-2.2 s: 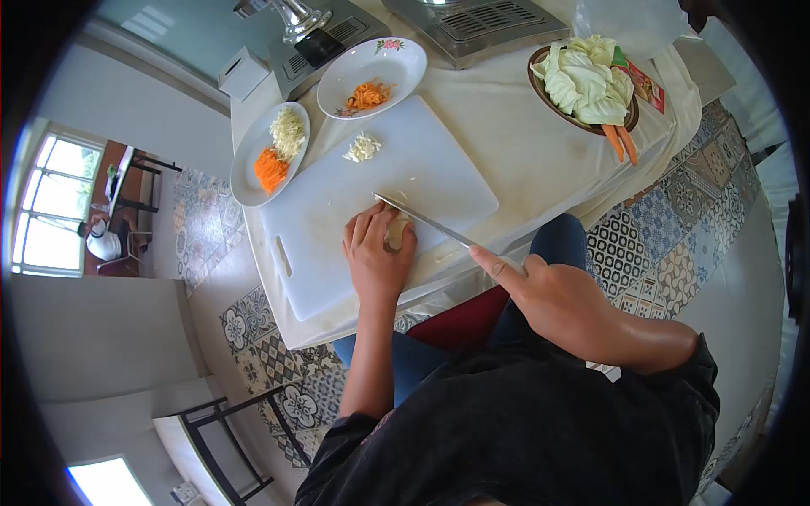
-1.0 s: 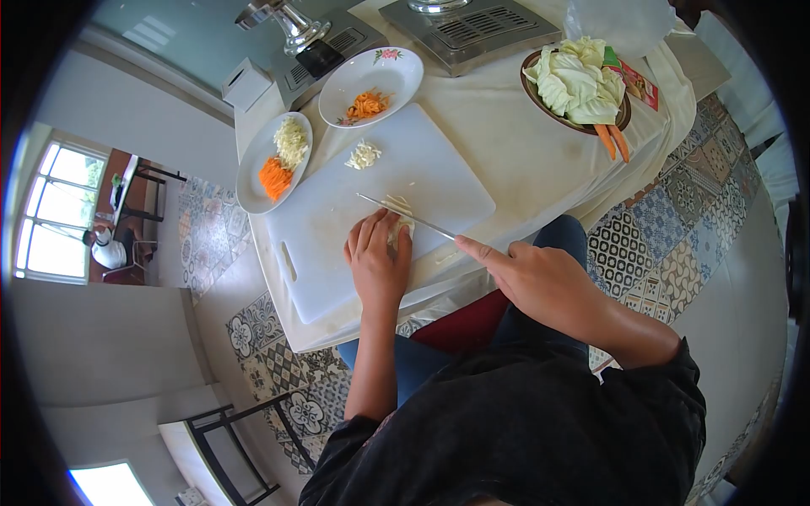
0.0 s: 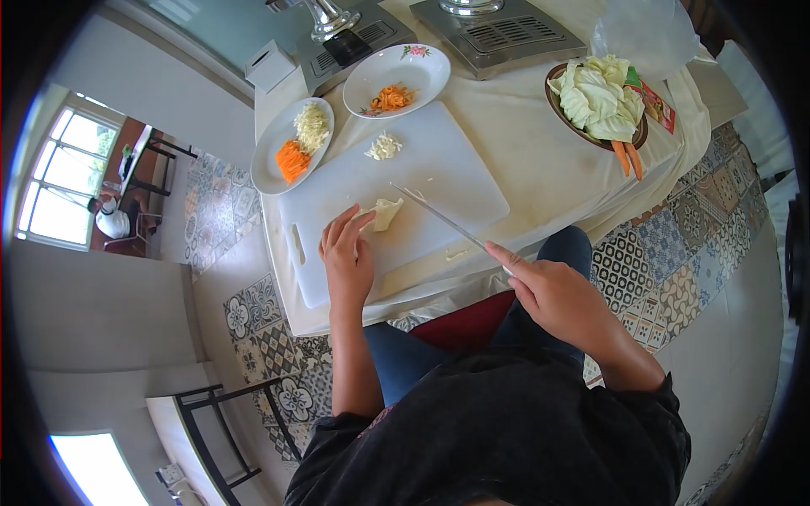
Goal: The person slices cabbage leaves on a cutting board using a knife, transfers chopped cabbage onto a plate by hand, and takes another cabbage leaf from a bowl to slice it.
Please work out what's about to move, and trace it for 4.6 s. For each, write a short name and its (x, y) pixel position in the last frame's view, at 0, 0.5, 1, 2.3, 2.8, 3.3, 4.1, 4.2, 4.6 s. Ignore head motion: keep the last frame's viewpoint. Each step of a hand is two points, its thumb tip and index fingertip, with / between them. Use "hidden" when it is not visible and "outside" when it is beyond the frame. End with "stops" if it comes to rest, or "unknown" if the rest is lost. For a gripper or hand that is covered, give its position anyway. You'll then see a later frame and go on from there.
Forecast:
kitchen knife with white handle: (461, 230) (452, 230) (425, 249) (430, 244) (399, 226) (410, 235) (470, 226) (463, 230) (460, 221)
folded cabbage leaf piece: (385, 214) (392, 219) (392, 220) (392, 218) (390, 213) (407, 221) (396, 226) stops
folded cabbage leaf chunk: hidden hidden hidden hidden (371, 221) (346, 214) (330, 216) stops
left hand: (368, 236)/(368, 214) (390, 237)/(389, 224) (387, 243)/(384, 232) (385, 230)/(376, 227) (387, 232)/(381, 229) (350, 223)/(347, 218) (407, 233)/(397, 217) (406, 232)/(393, 219) (397, 244)/(397, 223)
right hand: (513, 286)/(491, 240) (504, 288)/(482, 242) (479, 300)/(450, 256) (491, 293)/(461, 255) (457, 278)/(424, 235) (469, 274)/(434, 239) (521, 281)/(505, 240) (517, 283)/(501, 244) (518, 275)/(499, 236)

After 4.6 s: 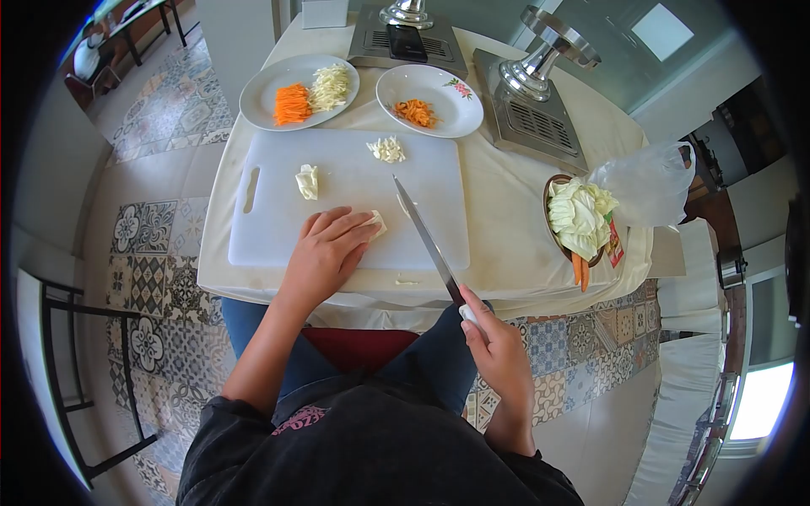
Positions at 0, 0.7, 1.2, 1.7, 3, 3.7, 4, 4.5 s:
kitchen knife with white handle: (435, 256) (433, 255) (417, 252) (418, 243) (411, 249) (404, 239) (408, 245) (421, 262)
folded cabbage leaf piece: (372, 225) (388, 219) stops
left hand: (362, 246)/(374, 226) (382, 230)/(389, 211) (384, 229)/(383, 217) stops
right hand: (466, 325)/(465, 285) (462, 317)/(459, 277) (446, 318)/(439, 277) (445, 314)/(441, 272) (432, 318)/(432, 275) (428, 305)/(423, 260) (433, 311)/(430, 266) (450, 333)/(445, 287)

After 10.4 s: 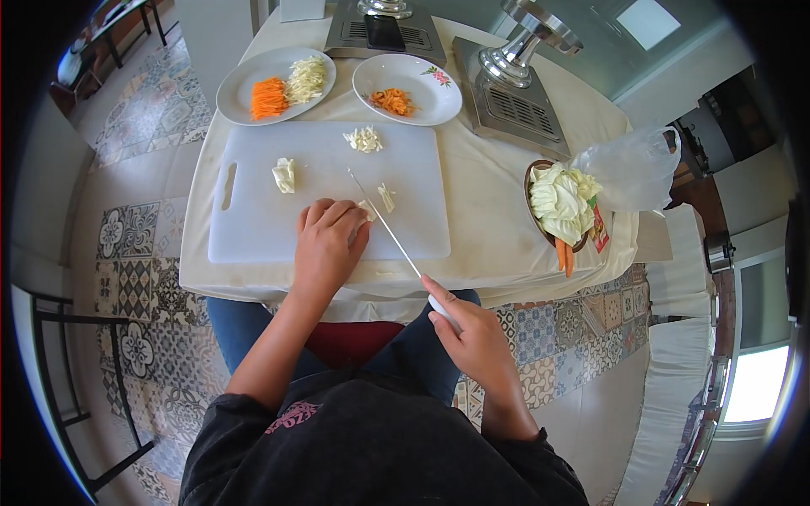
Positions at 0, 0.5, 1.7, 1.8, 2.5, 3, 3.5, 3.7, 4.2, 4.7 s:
kitchen knife with white handle: (400, 247) (395, 252) (391, 246) (393, 250) (412, 254) (415, 256) (413, 253) (407, 250) (389, 252) (389, 248)
left hand: (362, 227)/(362, 213) (359, 225)/(360, 212) (361, 227)/(360, 212) (361, 226)/(360, 213) (362, 223)/(363, 210) (358, 229)/(380, 204) (361, 227)/(364, 214) stops
right hand: (435, 316)/(426, 274) (428, 316)/(418, 274) (423, 310)/(413, 268) (422, 312)/(413, 270) (441, 318)/(430, 283) (445, 322)/(430, 289) (442, 322)/(435, 279) (432, 320)/(431, 272) (411, 324)/(409, 277) (411, 320)/(411, 272)

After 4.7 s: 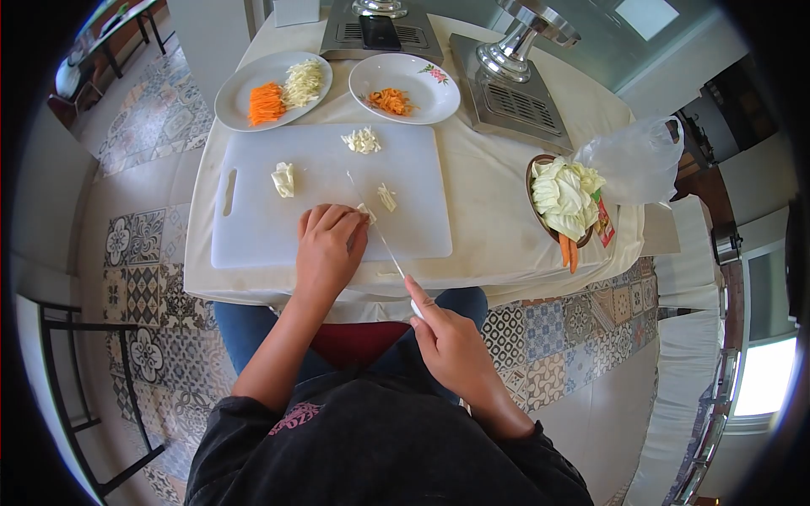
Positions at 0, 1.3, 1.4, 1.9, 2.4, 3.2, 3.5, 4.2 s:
kitchen knife with white handle: (389, 249) (403, 247) (405, 248) (416, 238) (398, 252) (392, 239) (402, 254) (414, 264)
right hand: (412, 320)/(411, 273) (438, 311)/(426, 271) (441, 311)/(428, 272) (444, 307)/(442, 263) (430, 317)/(420, 275) (424, 300)/(413, 259) (434, 320)/(422, 279) (441, 330)/(433, 289)

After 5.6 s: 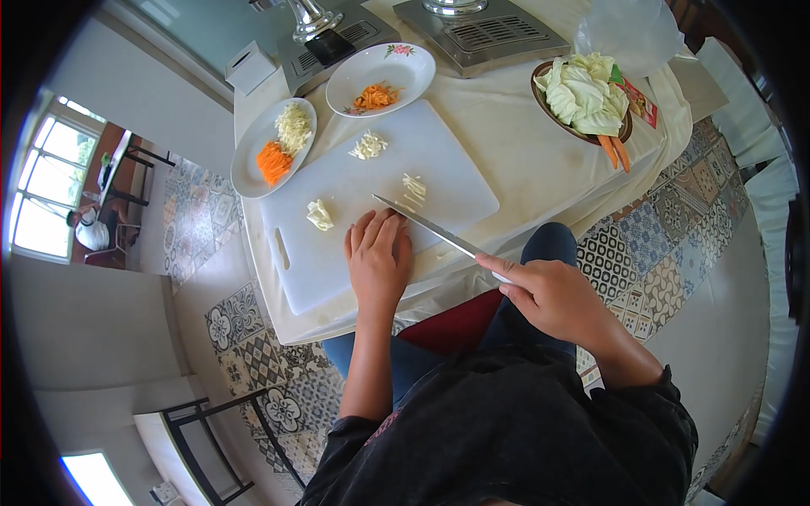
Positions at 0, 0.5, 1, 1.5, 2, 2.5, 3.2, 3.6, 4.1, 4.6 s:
kitchen knife with white handle: (451, 239) (429, 224) (463, 243) (475, 241) (475, 247) (453, 246) (452, 240) (465, 248) (469, 239) (463, 241)
right hand: (507, 289)/(480, 252) (483, 265)/(455, 236) (521, 294)/(493, 260) (533, 299)/(510, 260) (534, 302)/(506, 261) (506, 301)/(482, 263) (504, 288)/(479, 254) (526, 299)/(498, 264) (526, 296)/(504, 258) (519, 297)/(494, 259)

